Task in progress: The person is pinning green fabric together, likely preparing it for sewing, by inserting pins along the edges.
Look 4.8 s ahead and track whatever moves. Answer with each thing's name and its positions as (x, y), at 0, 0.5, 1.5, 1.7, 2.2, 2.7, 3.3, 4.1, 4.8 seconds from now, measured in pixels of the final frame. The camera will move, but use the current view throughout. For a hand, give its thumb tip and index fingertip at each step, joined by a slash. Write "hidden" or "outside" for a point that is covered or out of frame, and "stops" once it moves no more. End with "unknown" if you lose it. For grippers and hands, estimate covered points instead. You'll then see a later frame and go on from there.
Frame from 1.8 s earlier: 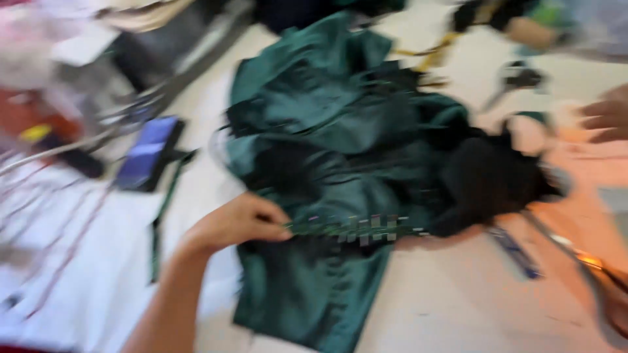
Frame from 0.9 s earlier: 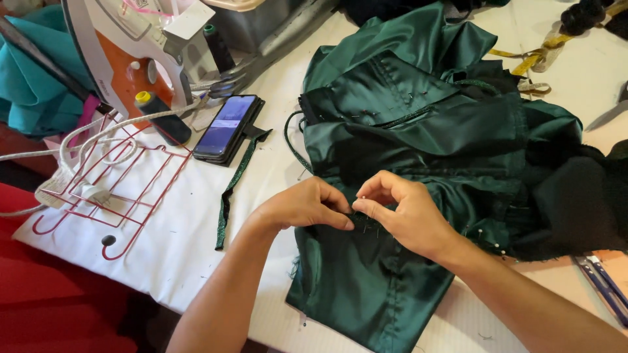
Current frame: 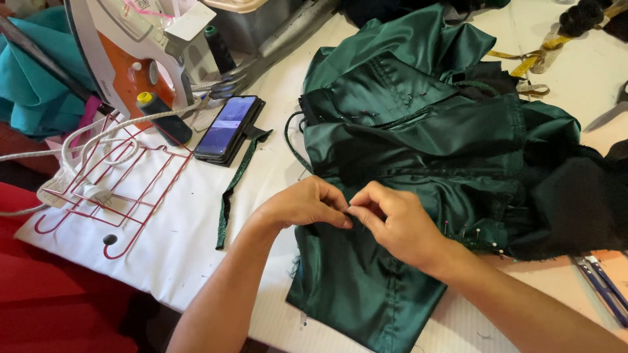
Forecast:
dark green satin garment: (422, 169) (424, 169) (422, 168) (422, 167) (421, 168) (422, 169) (421, 169) (414, 158) (419, 159)
left hand: (351, 224)/(351, 217) (348, 223)/(348, 217) (347, 224)/(352, 217) (346, 226)/(351, 219) (323, 236)/(335, 220) (323, 244)/(335, 221) (336, 225)/(340, 220) (315, 222)/(311, 222) (319, 217)/(320, 222)
right hand: (352, 210)/(354, 207) (355, 200)/(353, 198) (350, 206)/(349, 205) (348, 208)/(348, 208) (342, 231)/(342, 216) (344, 225)/(349, 226) (344, 224)/(349, 224) outside outside

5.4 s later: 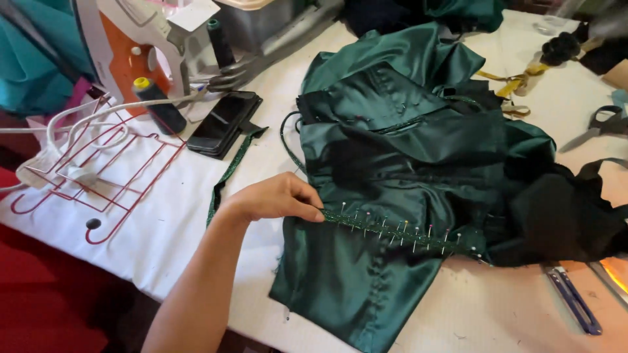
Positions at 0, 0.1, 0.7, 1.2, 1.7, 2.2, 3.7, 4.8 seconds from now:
dark green satin garment: (412, 176) (413, 176) (409, 176) (409, 177) (409, 175) (411, 177) (409, 179) (401, 168)
ball-head sewing pin: hidden hidden (333, 206) (332, 207) (326, 211) (334, 206) hidden (321, 215)
left hand: (321, 220)/(322, 217) (321, 219)/(324, 216) (324, 220)/(327, 218) (325, 218)/(329, 216) (326, 219)/(330, 215) (323, 218)/(332, 213) (307, 232)/(314, 217) (291, 214)/(295, 218)
right hand: (595, 163)/(592, 156) (493, 163)/(496, 152) (335, 201)/(339, 196) (336, 201)/(341, 201) (327, 213)/(332, 220) (336, 195)/(337, 195) (321, 224)/(323, 220) outside

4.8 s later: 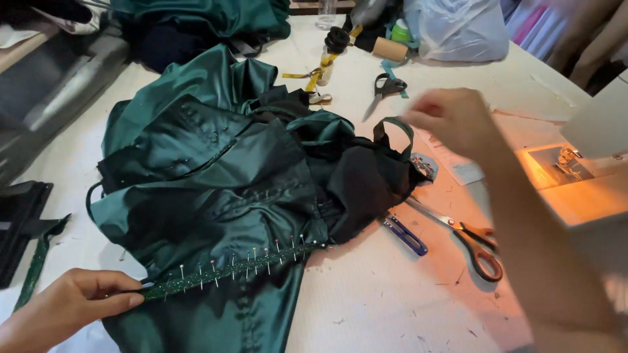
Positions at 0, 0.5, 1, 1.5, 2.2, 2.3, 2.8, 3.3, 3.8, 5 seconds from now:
dark green satin garment: (245, 189) (247, 189) (248, 189) (245, 204) (229, 207) (230, 207) (231, 206) stops
ball-head sewing pin: hidden hidden hidden hidden (133, 283) (133, 284) (130, 285) (143, 282) (155, 275) hidden
left hand: (140, 297)/(150, 298) (141, 296)/(148, 298) (142, 297)/(151, 295) (150, 295)/(150, 294) (142, 296)/(150, 286) (142, 295)/(151, 285) (144, 292)/(152, 284) (144, 291)/(151, 280) (143, 295)/(151, 284) (141, 314)/(139, 295)
right hand: (403, 116)/(411, 121) (430, 165)/(432, 171) (437, 157)/(435, 155) (392, 112)/(392, 115) (145, 268)/(146, 260) (144, 267)/(145, 261) (146, 276)/(146, 269) (154, 260)/(151, 258) (159, 260)/(162, 259) (160, 294)/(149, 269)

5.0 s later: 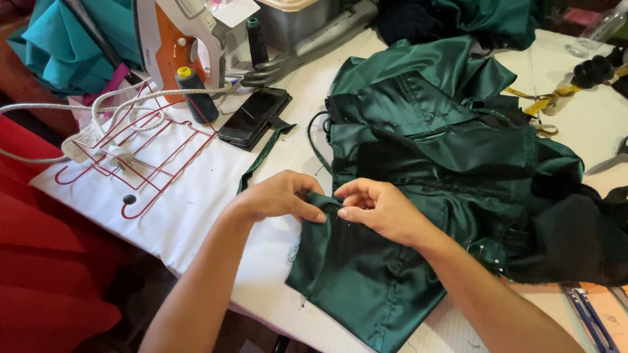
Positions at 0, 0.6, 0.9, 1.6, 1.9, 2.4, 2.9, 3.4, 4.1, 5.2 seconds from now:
dark green satin garment: (435, 184) (436, 185) (435, 187) (411, 176) (415, 173) (426, 174) (439, 184) stops
ball-head sewing pin: hidden hidden hidden hidden hidden hidden hidden hidden (335, 200) (323, 203)
left hand: (322, 221)/(324, 207) (343, 220)/(332, 214) (329, 210)/(318, 214) (286, 208)/(284, 199) (288, 223)/(292, 205) (274, 234)/(297, 203) (321, 210)/(319, 211) (327, 208)/(318, 214) (330, 207)/(317, 212) (325, 205)/(318, 201)
right hand: (340, 215)/(337, 193) (342, 209)/(340, 194) (343, 210)/(341, 193) outside/(616, 167) outside outside (586, 331)/(600, 344) (522, 289)/(516, 282) (336, 190)/(338, 181) (328, 204)/(329, 203)

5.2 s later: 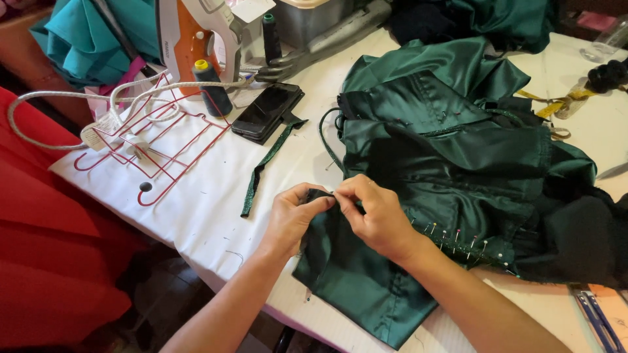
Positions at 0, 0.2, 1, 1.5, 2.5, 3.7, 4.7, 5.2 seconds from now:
dark green satin garment: (444, 180) (445, 181) (450, 181) (447, 181) (449, 184) (462, 192) (464, 194) (485, 132)
ball-head sewing pin: (333, 194) (330, 196) (332, 195) (331, 195) (330, 194) (347, 201) hidden hidden
left hand: (333, 198)/(327, 194) (333, 199)/(327, 193) (334, 208)/(328, 210) (331, 215)/(329, 212) (345, 216)/(347, 210) (337, 217)/(337, 212) (317, 124)/(316, 128) outside
right hand: (338, 196)/(338, 195) (337, 198)/(335, 198) (343, 188)/(343, 184) (341, 188)/(342, 184) (338, 189)/(338, 185) (588, 294)/(592, 273) (609, 285)/(598, 251) outside

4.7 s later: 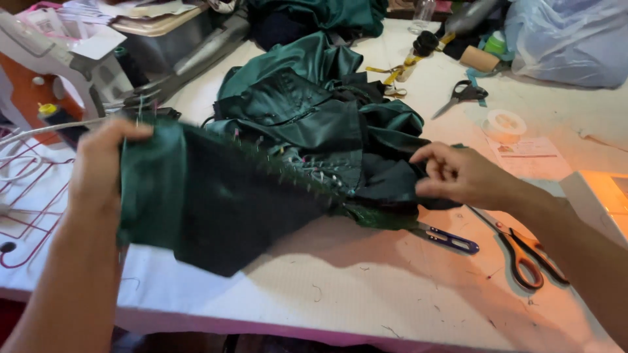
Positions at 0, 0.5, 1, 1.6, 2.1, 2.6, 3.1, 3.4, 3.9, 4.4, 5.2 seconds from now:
dark green satin garment: (294, 152) (285, 99) (296, 114) (258, 170) (321, 137) (324, 75) (306, 155) (304, 156) (301, 151) (304, 149) (300, 154)
left hand: (144, 128)/(146, 131) outside outside outside (191, 169)/(163, 139) (212, 108)/(222, 98) (207, 184)/(213, 174) (335, 244)/(327, 216) (345, 227)/(337, 192) (337, 199)/(340, 184) (348, 196)/(355, 188)
right hand: (419, 188)/(413, 167) (425, 96)/(423, 105) (337, 213)/(332, 226) (281, 167)/(268, 155) outside outside (405, 174)/(397, 174) (405, 194)/(395, 183) (364, 200)/(354, 191) (361, 207)/(355, 186) (381, 201)/(377, 181)

